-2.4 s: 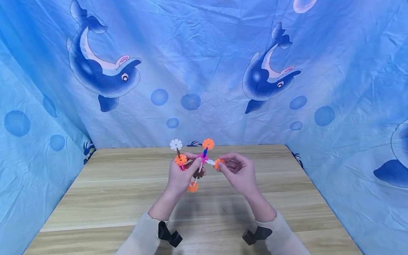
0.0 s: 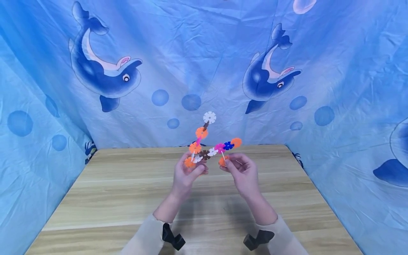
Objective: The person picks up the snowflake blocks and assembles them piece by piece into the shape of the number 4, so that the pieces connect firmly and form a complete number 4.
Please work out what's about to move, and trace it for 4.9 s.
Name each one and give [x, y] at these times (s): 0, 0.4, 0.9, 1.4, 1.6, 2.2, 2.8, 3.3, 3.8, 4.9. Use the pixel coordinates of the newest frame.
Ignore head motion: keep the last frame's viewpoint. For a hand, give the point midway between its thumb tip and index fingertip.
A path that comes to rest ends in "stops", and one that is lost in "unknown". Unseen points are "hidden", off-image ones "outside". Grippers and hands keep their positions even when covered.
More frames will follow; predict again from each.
multicolored snowflake block assembly: [207, 147] [206, 146] [202, 148] [196, 146] [195, 148] [196, 149] [198, 151] stops
orange snowflake block: [224, 161] [218, 163] [212, 164] [205, 163] [206, 165] [206, 166] [207, 167] stops
orange snowflake block: hidden hidden [197, 174] [197, 174] [197, 174] [199, 176] [211, 180] [215, 180] [220, 173] [227, 156]
left hand: [198, 161] [207, 157] [204, 153] [197, 151] [197, 153] [198, 153] [200, 155] stops
right hand: [222, 161] [217, 163] [210, 165] [197, 168] [193, 173] [195, 182] [205, 184] [207, 184] [213, 175] [218, 161]

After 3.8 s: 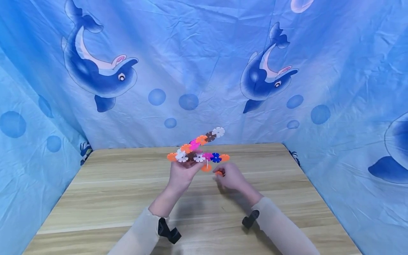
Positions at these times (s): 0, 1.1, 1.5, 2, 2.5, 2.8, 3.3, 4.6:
multicolored snowflake block assembly: [198, 152] [198, 153] [199, 154] [201, 154] [203, 155] [203, 156] [205, 159] [199, 156]
orange snowflake block: [219, 174] [226, 156] [229, 148] [227, 148] [223, 151] [218, 154] [216, 156] [209, 154]
left hand: [200, 155] [200, 158] [201, 158] [203, 158] [205, 158] [205, 158] [208, 164] [202, 160]
right hand: [211, 175] [216, 161] [223, 148] [223, 147] [219, 150] [216, 154] [216, 157] [217, 147]

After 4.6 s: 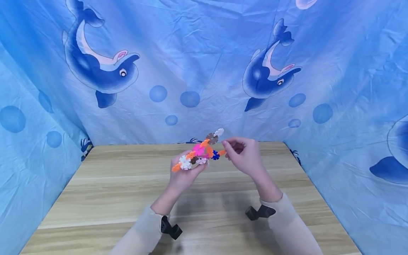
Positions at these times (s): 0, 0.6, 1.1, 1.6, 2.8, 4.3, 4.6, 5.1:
orange snowflake block: hidden hidden [212, 164] [213, 165] [207, 166] [203, 167] [202, 169] [203, 176]
green snowflake block: hidden hidden hidden hidden [211, 177] [226, 144] [220, 145] [213, 151]
right hand: [218, 145] [207, 158] unknown

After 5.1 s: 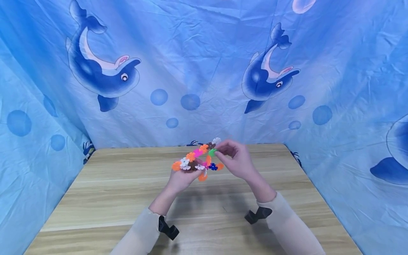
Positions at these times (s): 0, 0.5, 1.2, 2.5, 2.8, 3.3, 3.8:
multicolored snowflake block assembly: [198, 159] [199, 160] [201, 160] [205, 154] [206, 161] [206, 170] hidden
orange snowflake block: [203, 178] [202, 179] [204, 179] [213, 175] [215, 180] [214, 188] hidden
orange snowflake block: [208, 160] [210, 161] [211, 162] [212, 151] [212, 158] [212, 168] hidden
green snowflake block: [212, 152] [213, 154] [213, 155] [212, 144] [212, 151] [210, 162] hidden
left hand: [202, 167] [202, 168] [204, 168] [188, 159] [187, 166] [189, 176] unknown
right hand: [211, 153] [210, 153] [210, 154] [216, 162] [217, 166] [215, 176] unknown

